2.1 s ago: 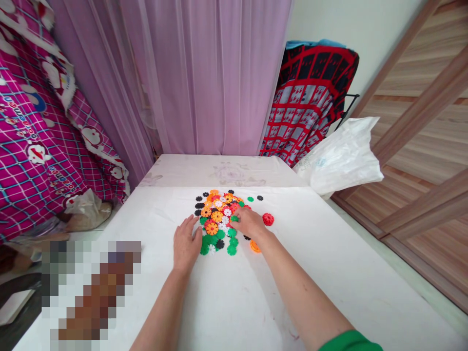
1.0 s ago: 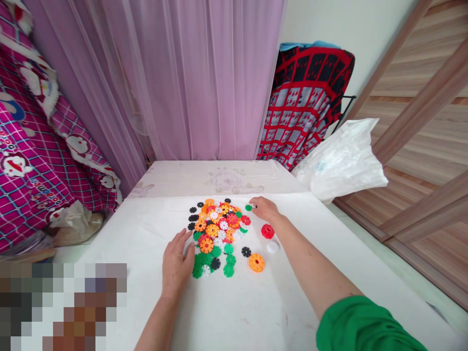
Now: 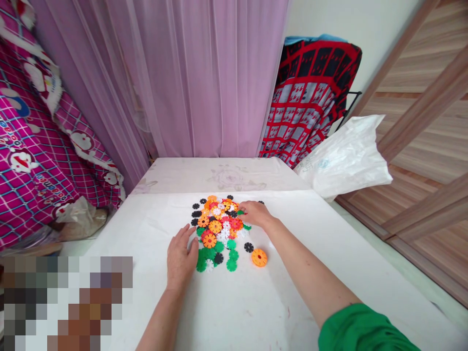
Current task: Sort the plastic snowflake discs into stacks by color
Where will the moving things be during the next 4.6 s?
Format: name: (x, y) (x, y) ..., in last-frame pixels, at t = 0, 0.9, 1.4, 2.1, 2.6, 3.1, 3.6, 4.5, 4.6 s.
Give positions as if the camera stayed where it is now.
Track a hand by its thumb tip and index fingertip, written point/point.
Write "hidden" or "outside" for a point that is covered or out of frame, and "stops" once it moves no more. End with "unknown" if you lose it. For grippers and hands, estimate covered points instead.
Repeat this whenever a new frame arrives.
green snowflake disc: (241, 213) (251, 203) (251, 205) (251, 205) (251, 205) hidden hidden hidden hidden
green snowflake disc: (232, 265) (232, 265) (232, 265) (231, 261) (254, 225) (251, 202) stops
green snowflake disc: (234, 255) (234, 255) (234, 255) (234, 255) (234, 255) (234, 255) (234, 255) (252, 230) (257, 210)
left hand: (194, 239)/(196, 229) (194, 239)/(196, 229) (194, 238)/(196, 228) (186, 248)/(190, 237) (186, 247)/(189, 236) (183, 243)/(184, 235) (184, 242)/(186, 234) stops
right hand: (240, 216)/(238, 211) (255, 205)/(249, 200) (259, 208)/(254, 204) (233, 265)/(233, 263) (255, 227)/(253, 219) (252, 204)/(250, 198) (257, 216)/(252, 217) (254, 234)/(253, 228) (260, 215)/(259, 210)

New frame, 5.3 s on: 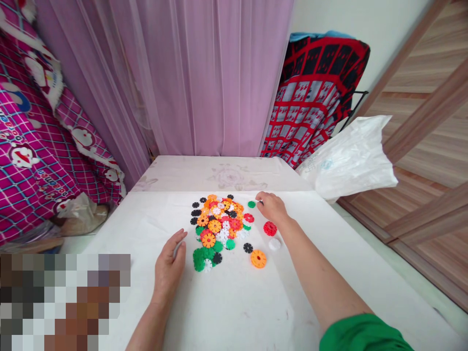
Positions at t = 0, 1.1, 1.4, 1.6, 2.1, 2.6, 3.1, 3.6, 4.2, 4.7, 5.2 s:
green snowflake disc: hidden hidden hidden hidden hidden hidden hidden hidden (253, 213) (252, 202) (252, 204)
left hand: (183, 243)/(186, 234) (207, 242)/(191, 224) (191, 224)/(185, 215) (183, 233)/(180, 223) (219, 261)/(212, 235) (223, 225)/(217, 210) (193, 249)/(196, 243) (177, 232)/(179, 223) stops
right hand: (260, 203)/(256, 201) (220, 273)/(215, 271) (221, 272)/(217, 271) (222, 272)/(219, 273) (243, 256)/(236, 256) (244, 255)/(237, 257) (251, 250)/(244, 249) (240, 245)/(232, 245) (257, 212)/(254, 213) (256, 200)/(253, 201) (257, 209)/(253, 211)

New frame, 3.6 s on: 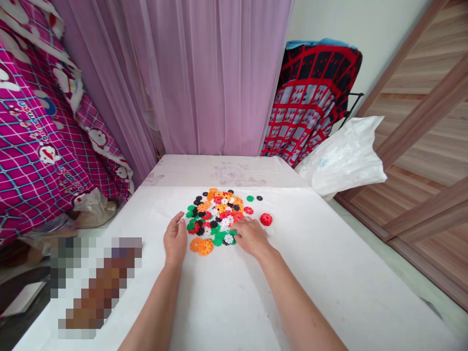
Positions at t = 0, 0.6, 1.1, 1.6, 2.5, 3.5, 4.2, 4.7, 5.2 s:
green snowflake disc: hidden (233, 245) (233, 245) (233, 245) (232, 244) (252, 196) stops
right hand: (238, 234)/(231, 234) (254, 205)/(251, 206) (254, 196)/(252, 197) (254, 202)/(251, 204) (235, 249)/(233, 245) (254, 199)/(258, 198) (258, 205)/(255, 207) (255, 214)/(249, 217) (249, 219)/(249, 219)

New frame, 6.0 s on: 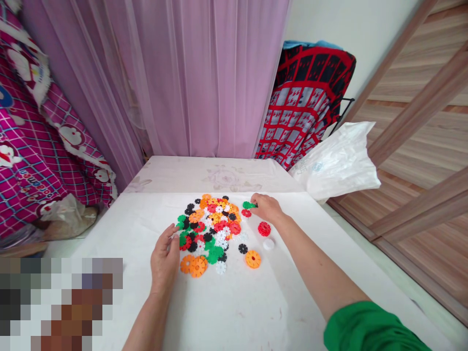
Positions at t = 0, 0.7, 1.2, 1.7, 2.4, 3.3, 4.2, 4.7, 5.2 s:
green snowflake disc: hidden hidden (221, 251) (223, 246) (247, 202) stops
white snowflake disc: (221, 267) (221, 267) (221, 267) (221, 267) (221, 267) (221, 267) (274, 239) (272, 241) (269, 242)
left hand: (176, 236)/(178, 228) (175, 236)/(178, 229) (176, 236)/(178, 228) (176, 236)/(178, 228) (176, 236)/(178, 229) (175, 238)/(178, 230) (172, 255)/(175, 244) stops
right hand: (253, 209)/(252, 205) (250, 210)/(247, 211) (222, 256)/(219, 253) (226, 251)/(222, 239) (248, 205)/(247, 197) (221, 269)/(222, 261) (273, 244)/(274, 237) (272, 243)/(269, 236) (244, 237)/(241, 232)

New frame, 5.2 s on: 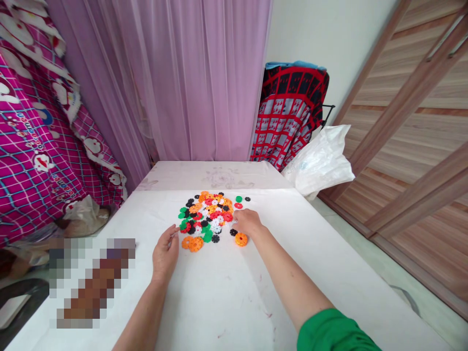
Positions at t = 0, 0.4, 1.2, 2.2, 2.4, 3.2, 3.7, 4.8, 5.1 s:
white snowflake disc: (235, 219) (252, 216) (255, 229) hidden hidden hidden hidden hidden hidden
white snowflake disc: hidden hidden hidden (228, 220) (242, 215) (255, 229) hidden hidden hidden
right hand: (236, 225)/(234, 222) (251, 220)/(249, 215) (258, 221)/(254, 221) (230, 225)/(229, 221) (242, 221)/(240, 215) (261, 227)/(256, 221) (225, 223)/(222, 217) (228, 222)/(224, 219) (227, 225)/(224, 220)

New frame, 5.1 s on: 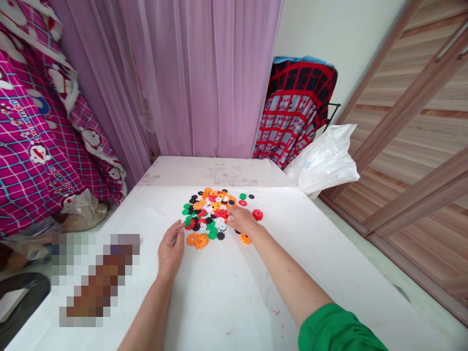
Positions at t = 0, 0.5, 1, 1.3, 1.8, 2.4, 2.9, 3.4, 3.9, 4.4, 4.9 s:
white snowflake disc: (230, 216) (252, 210) (260, 223) stops
large red snowflake disc: (238, 209) (238, 209) (238, 209) (238, 209) (237, 209) (262, 209) (258, 213) (258, 213) (258, 213) (258, 213) hidden
small red snowflake disc: (243, 203) (243, 203) (243, 203) (243, 203) (243, 203) (243, 203) (243, 203) (243, 203) (247, 206) (252, 210) (258, 213)
right hand: (231, 221)/(228, 217) (254, 215)/(251, 209) (262, 226)/(258, 218) (260, 219)/(256, 215) (239, 214)/(239, 209) (261, 213)/(263, 209) (259, 216)/(255, 206) (256, 216)/(252, 209) (239, 201)/(244, 200) (253, 203)/(257, 204) (258, 215)/(259, 208)

